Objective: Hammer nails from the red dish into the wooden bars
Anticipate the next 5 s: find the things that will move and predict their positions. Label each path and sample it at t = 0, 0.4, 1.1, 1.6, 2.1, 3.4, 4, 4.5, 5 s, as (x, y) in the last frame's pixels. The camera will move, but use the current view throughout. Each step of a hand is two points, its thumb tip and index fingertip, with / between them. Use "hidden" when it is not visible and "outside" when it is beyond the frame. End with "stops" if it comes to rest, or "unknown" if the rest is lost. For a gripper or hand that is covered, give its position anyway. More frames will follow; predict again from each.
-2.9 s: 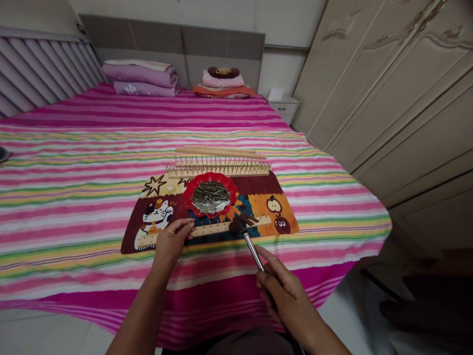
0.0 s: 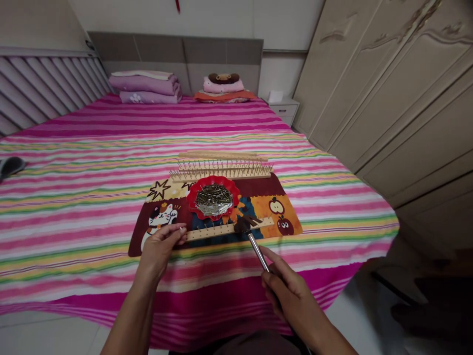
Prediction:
claw hammer: (261, 258) (259, 258) (215, 248) (226, 243) hidden (261, 258) (259, 258) (247, 258) (243, 259)
metal nail: (186, 229) (191, 229) (193, 231) (195, 231) hidden hidden hidden hidden hidden
metal nail: hidden hidden hidden hidden hidden (190, 202) (171, 229) (181, 232) (184, 234)
left hand: (187, 229)/(184, 225) (193, 228)/(191, 225) (192, 232)/(193, 233) (192, 233)/(193, 231) (201, 205)/(198, 208) (193, 200)/(188, 201) (170, 227)/(167, 227) (182, 230)/(181, 233) (185, 231)/(184, 234)
right hand: (261, 270)/(256, 247) (259, 269)/(256, 246) (218, 255)/(205, 235) (229, 253)/(220, 231) unknown

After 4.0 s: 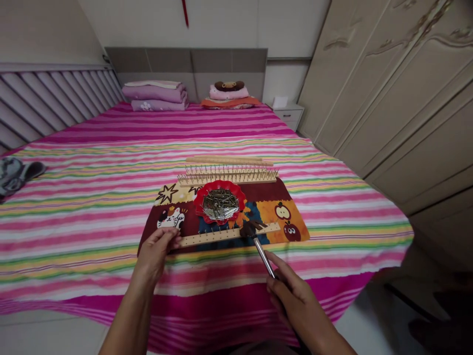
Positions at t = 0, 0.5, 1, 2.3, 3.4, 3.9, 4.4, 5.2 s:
claw hammer: (266, 263) (254, 263) (250, 264) (248, 276) (279, 263) (286, 261) (282, 265) (276, 272)
wooden bar with rows of holes: (217, 237) (217, 237) (217, 237) (213, 237) (230, 236) stops
metal nail: (179, 232) (189, 235) (192, 237) hidden hidden hidden hidden hidden
metal nail: hidden hidden hidden hidden hidden hidden (207, 203) (188, 236)
left hand: (179, 230)/(176, 230) (190, 233)/(188, 236) (192, 234)/(191, 237) (172, 246)/(173, 238) (201, 212)/(204, 213) (207, 211)/(209, 213) (208, 208)/(209, 209) (189, 240)/(189, 241)
right hand: (265, 274)/(261, 252) (251, 275)/(249, 251) (250, 274)/(245, 250) (253, 289)/(239, 266) (281, 274)/(273, 252) (288, 270)/(280, 248) unknown

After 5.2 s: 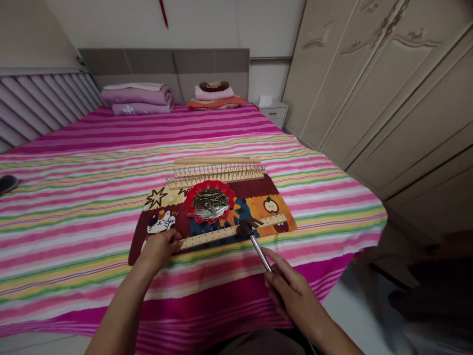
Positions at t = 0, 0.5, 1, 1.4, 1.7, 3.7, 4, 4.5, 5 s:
claw hammer: (265, 262) (263, 264) (256, 261) (250, 260) (229, 254) (259, 257) (259, 260) (218, 257) (229, 249)
metal nail: (180, 238) (191, 234) (197, 235) (199, 235) (199, 236) hidden hidden hidden hidden
left hand: (181, 242)/(181, 243) (191, 235)/(190, 234) (197, 233)/(197, 234) (198, 234)/(198, 235) (198, 236)/(200, 237) (190, 234)/(187, 236) (192, 235)/(188, 237) (191, 239)/(191, 241) (191, 239)/(191, 237)
right hand: (264, 269)/(259, 249) (261, 268)/(256, 248) (254, 269)/(252, 246) (249, 271)/(245, 248) (231, 261)/(220, 242) (258, 264)/(253, 245) (257, 268)/(253, 247) (219, 262)/(205, 241) (232, 259)/(222, 237)

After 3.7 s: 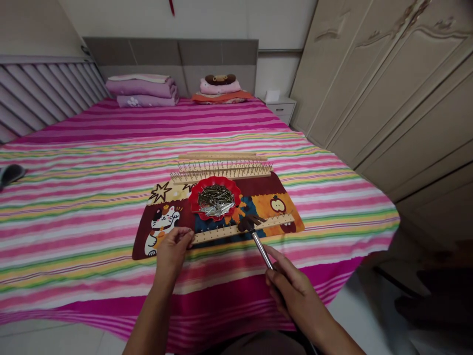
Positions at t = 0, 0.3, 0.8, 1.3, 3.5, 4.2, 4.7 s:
claw hammer: (266, 258) (266, 261) (223, 257) (235, 249) (255, 261) (212, 253) (272, 258)
left hand: (194, 231)/(190, 233) (196, 232)/(192, 234) (195, 236)/(195, 238) (194, 236)/(194, 233) (188, 236)/(187, 237) (189, 238)/(190, 239) (196, 215)/(199, 213)
right hand: (266, 266)/(260, 245) (264, 269)/(259, 247) (224, 262)/(211, 239) (239, 259)/(228, 236) (255, 272)/(249, 249) (216, 261)/(202, 240) (276, 268)/(269, 248)

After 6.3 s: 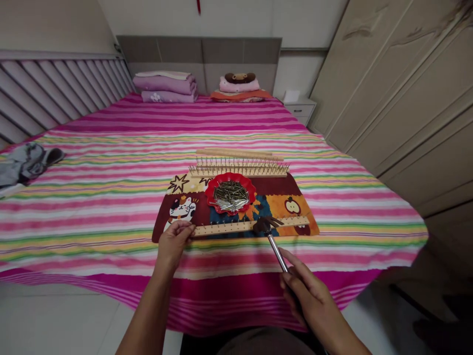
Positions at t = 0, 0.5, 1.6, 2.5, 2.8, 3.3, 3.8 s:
claw hammer: (281, 260) (262, 256) (281, 251) (293, 257) (287, 258) (272, 260) (260, 258)
metal nail: hidden hidden hidden (209, 193) (188, 218) (188, 227) (192, 228)
left hand: (196, 224)/(190, 225) (198, 227)/(197, 228) (202, 213)/(204, 209) (211, 194)/(210, 191) (187, 222)/(185, 215) (190, 226)/(187, 223) (192, 227)/(191, 227)
right hand: (282, 268)/(277, 249) (265, 267)/(258, 245) (285, 260)/(277, 242) (294, 264)/(289, 245) (289, 266)/(283, 247) (274, 269)/(270, 248) (260, 269)/(255, 247)

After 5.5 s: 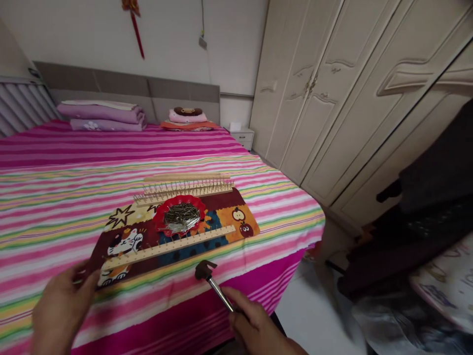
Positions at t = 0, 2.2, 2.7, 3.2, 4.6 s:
claw hammer: (226, 301) hidden hidden hidden (253, 285)
metal nail: hidden hidden hidden (201, 215) (232, 227)

